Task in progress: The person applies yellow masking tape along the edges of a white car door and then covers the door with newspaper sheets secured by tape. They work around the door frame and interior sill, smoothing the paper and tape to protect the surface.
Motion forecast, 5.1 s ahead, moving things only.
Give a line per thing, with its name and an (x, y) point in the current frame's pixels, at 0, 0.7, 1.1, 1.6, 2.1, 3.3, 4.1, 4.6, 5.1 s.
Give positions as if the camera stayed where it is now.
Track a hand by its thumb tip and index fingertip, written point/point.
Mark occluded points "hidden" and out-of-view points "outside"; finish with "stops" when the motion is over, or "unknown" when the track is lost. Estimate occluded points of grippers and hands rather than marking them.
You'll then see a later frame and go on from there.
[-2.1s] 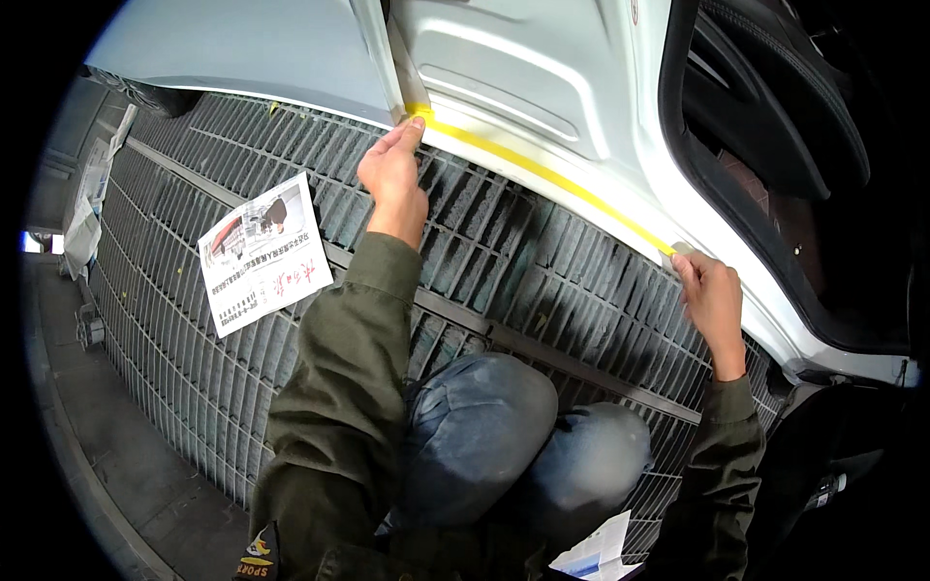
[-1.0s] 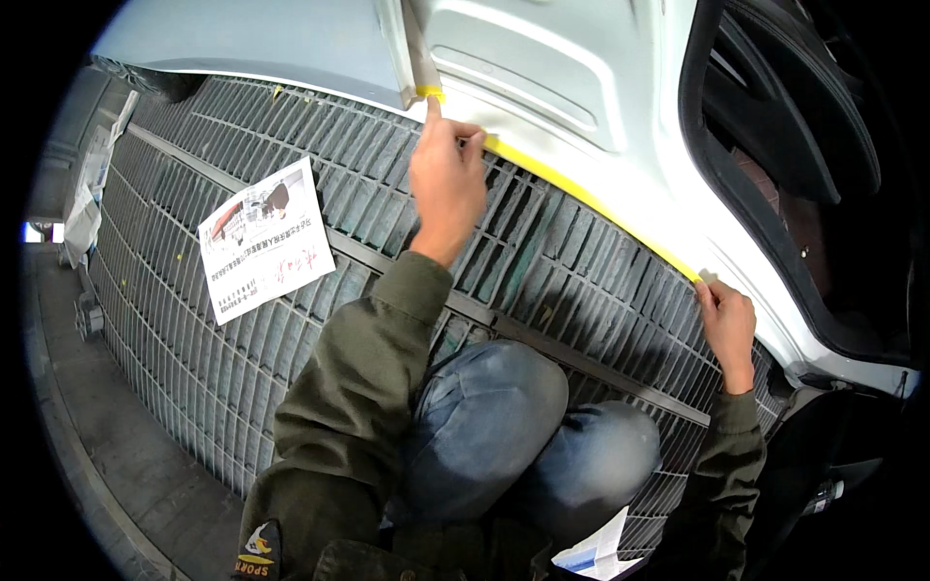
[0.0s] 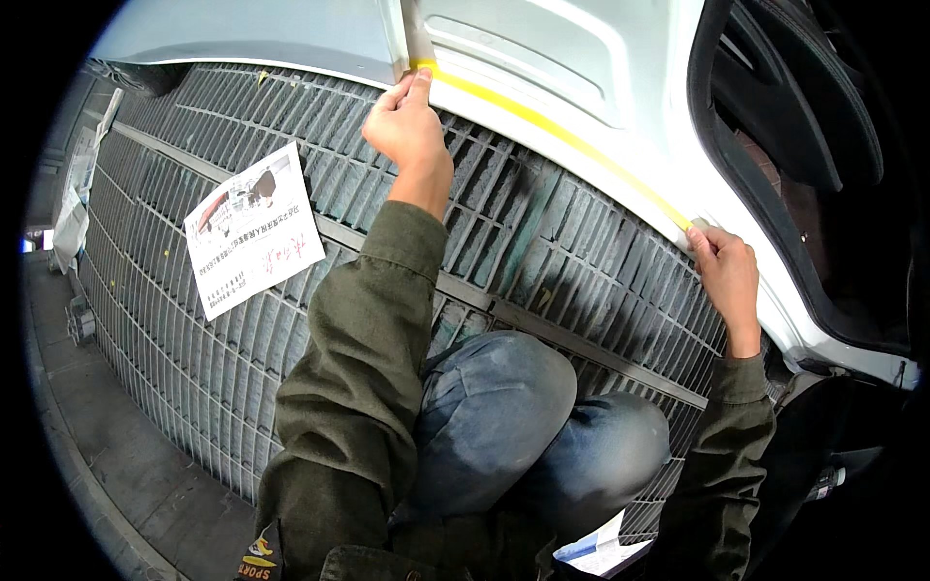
yellow masking tape roll: (700, 235) (701, 232) (723, 268) (742, 280) (734, 261) (731, 260) (746, 344) (763, 322) hidden
strip of yellow masking tape: (561, 132) (561, 128) (582, 139) (610, 164) (623, 170) (618, 168) (656, 231) (682, 223) (685, 224)
left hand: (425, 72)/(418, 73) (408, 75)/(397, 93) (440, 125)/(441, 80) (421, 129)/(437, 75) (434, 132)/(438, 76) (575, 179)/(588, 161) (559, 137)/(541, 133) (559, 143)/(546, 134) (565, 142)/(550, 134)
right hand: (694, 229)/(700, 249) (693, 228)/(698, 240) (731, 234)/(712, 228) (741, 272)/(737, 281) (731, 260)/(735, 268) (728, 261)/(733, 267) (718, 349)/(734, 328) (763, 312)/(762, 314) (760, 308)/(756, 307)

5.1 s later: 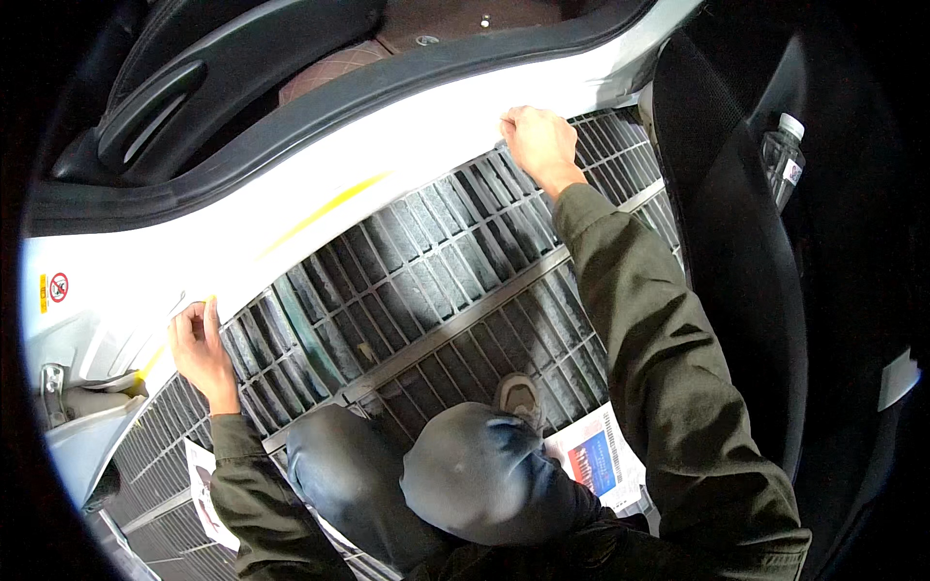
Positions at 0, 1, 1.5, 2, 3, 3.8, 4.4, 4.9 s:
yellow masking tape roll: hidden hidden (521, 126) (599, 198) (610, 110) (601, 125) (619, 201) (553, 217)
strip of yellow masking tape: (323, 212) (365, 181) (319, 215) (341, 197) (468, 131) (465, 132) (462, 138) (473, 130)
left hand: (209, 305)/(202, 313) (358, 189)/(343, 189) (460, 123)/(462, 103) (451, 136)/(454, 96) (448, 135)/(464, 104) (559, 143)/(576, 106) (562, 147)/(580, 108) (553, 186)/(550, 186)
right hand: (508, 126)/(507, 129) (506, 123)/(510, 129) (511, 124)/(519, 128) (582, 211)/(591, 185) (586, 98)/(587, 105) (583, 118)/(600, 101) (615, 188)/(613, 187) (563, 194)/(562, 172)

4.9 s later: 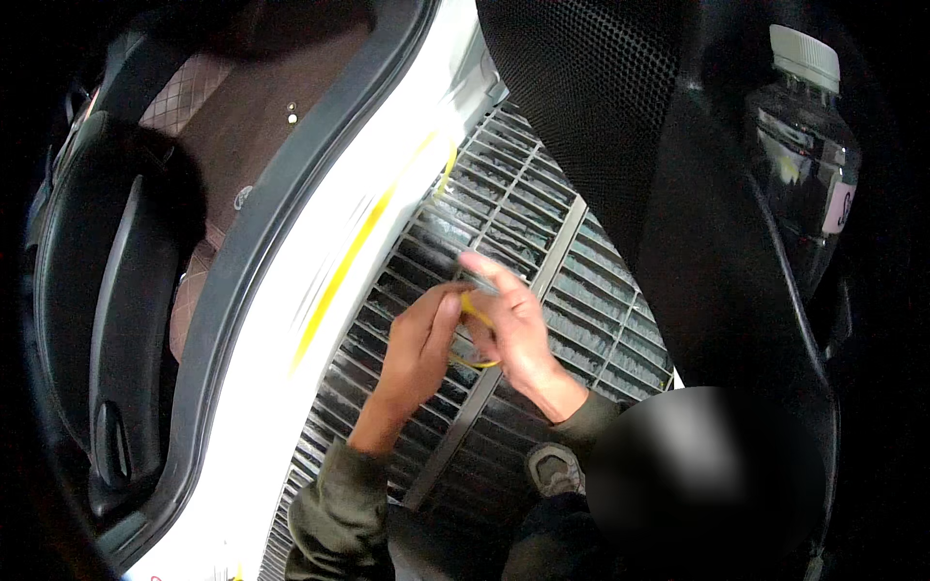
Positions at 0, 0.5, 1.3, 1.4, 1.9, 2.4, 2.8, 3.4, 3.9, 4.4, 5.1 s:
yellow masking tape roll: (474, 331) (260, 366) (251, 379) (249, 380) (248, 381) (249, 380) (255, 377) (266, 472) outside outside (344, 552)
strip of yellow masking tape: (327, 298) (337, 285) (344, 270) (342, 273) (336, 282) (339, 298) stops
left hand: (452, 300)/(455, 289) (212, 338)/(231, 356) (202, 357)/(222, 362) (201, 357)/(221, 362) (201, 362)/(219, 368) (199, 359)/(218, 369) (203, 362)/(223, 367) (207, 452)/(227, 457) outside (280, 572)/(273, 559) (351, 572)/(345, 568)
right hand: (472, 295)/(462, 259) (459, 132)/(471, 116) (486, 91)/(489, 90) (484, 87)/(484, 90) (474, 84)/(482, 85) (486, 131)/(491, 125) (473, 73)/(492, 62) (354, 261)/(396, 207) (279, 530)/(263, 468) outside (322, 546)/(352, 547)

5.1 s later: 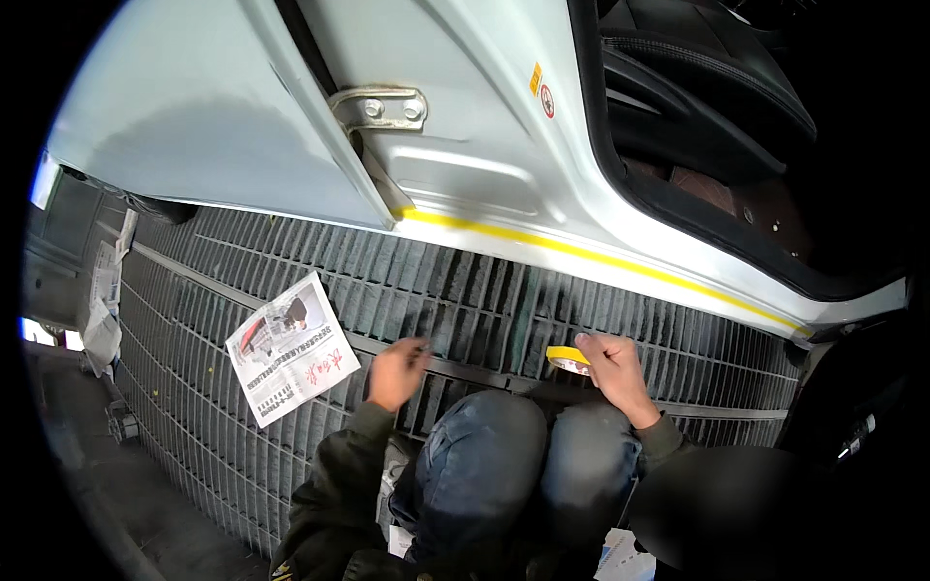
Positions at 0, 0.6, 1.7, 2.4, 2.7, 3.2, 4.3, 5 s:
yellow masking tape roll: (571, 360) (599, 375) hidden hidden hidden hidden hidden hidden
newspaper sheet: (291, 350) (296, 346) (615, 389) hidden hidden hidden hidden hidden
left hand: (427, 354)/(424, 344) (334, 389)/(328, 364) (407, 539)/(418, 528) unknown
right hand: (578, 339)/(579, 366) (605, 357)/(597, 355) (525, 377)/(493, 432) unknown

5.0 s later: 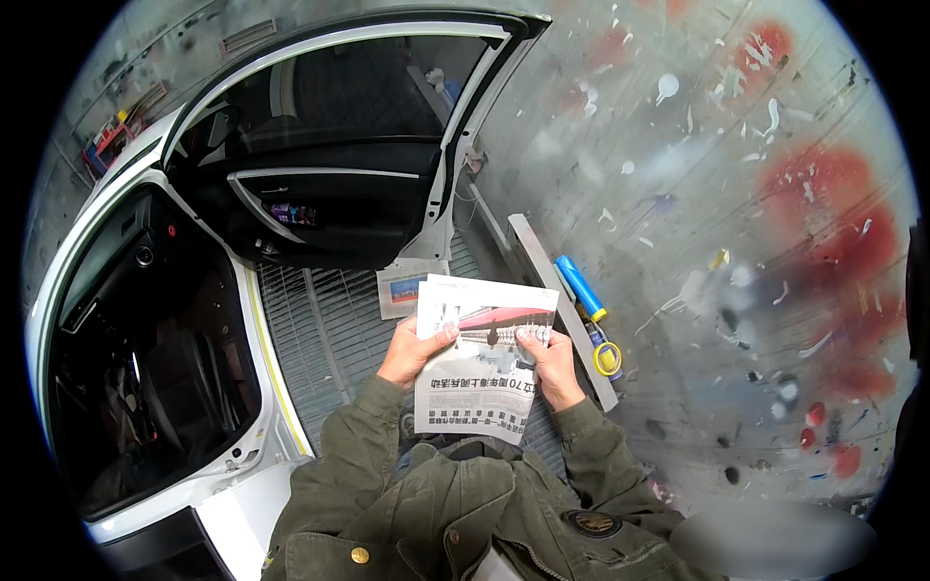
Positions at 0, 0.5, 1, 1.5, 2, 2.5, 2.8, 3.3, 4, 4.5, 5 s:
yellow masking tape roll: hidden hidden (511, 323) (489, 307) (529, 295) (456, 330) (483, 314) (492, 306) (474, 310) (443, 340) (451, 344)
newspaper sheet: (480, 357) (464, 363) (445, 349) (464, 334) (452, 350) (432, 365) (422, 369) (429, 364) (427, 366) (415, 378) (414, 366)
left hand: (455, 330)/(456, 319) (435, 324)/(439, 323) (407, 311)/(414, 308) (450, 352)/(453, 337) (396, 380)/(402, 366) (414, 388)/(412, 385) (370, 387)/(376, 378) (389, 365)/(389, 349) (403, 369)/(407, 359) (412, 372)/(409, 368) (419, 380)/(415, 369)
right hand: (521, 334)/(514, 330) (505, 337)/(498, 338) (502, 330)/(498, 335) (472, 344)/(476, 340) (515, 335)/(516, 327) (447, 369)/(447, 356) (476, 353)/(475, 348) (484, 344)/(488, 336) (469, 342)/(471, 334) (429, 367)/(431, 355) (431, 374)/(434, 369)

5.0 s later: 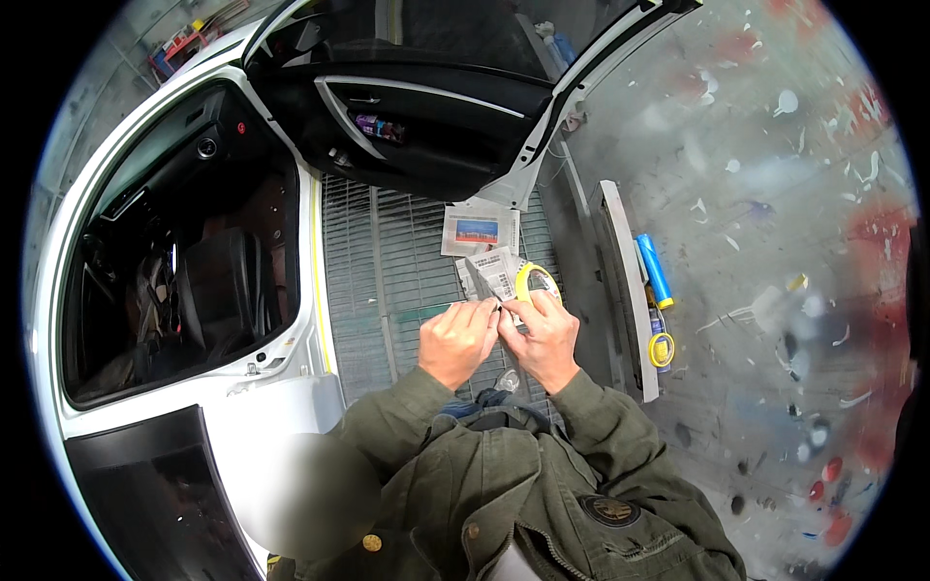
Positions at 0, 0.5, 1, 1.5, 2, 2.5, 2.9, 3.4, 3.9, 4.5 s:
yellow masking tape roll: (536, 286) (539, 295) (517, 310) (541, 322) (550, 335) (587, 300) (581, 327) (576, 347) (526, 346) hidden
newspaper sheet: (491, 301) (494, 312) (498, 336) (490, 348) (455, 354) (417, 323) (379, 288) (351, 325) (389, 321) (489, 328)
torn-off newspaper half: hidden hidden hidden hidden hidden (554, 321) (557, 284) (536, 315) (513, 299) (443, 233)
left hand: (492, 316)/(491, 304) (493, 326)/(495, 313) (490, 332)/(488, 324) (482, 352)/(472, 346) (439, 377)/(429, 350) (367, 304)/(372, 295) (303, 269)/(309, 266) (281, 318)/(283, 314) (382, 353)/(376, 350) (500, 353)/(487, 307)
right hand: (507, 313)/(512, 309) (511, 321)/(515, 314) (501, 328)/(505, 322) (520, 354)/(522, 344) (541, 370)/(540, 355) (590, 319)/(589, 313) (604, 287)/(605, 280) (587, 313)/(577, 319) (517, 313)/(516, 315) (489, 367)/(491, 364)

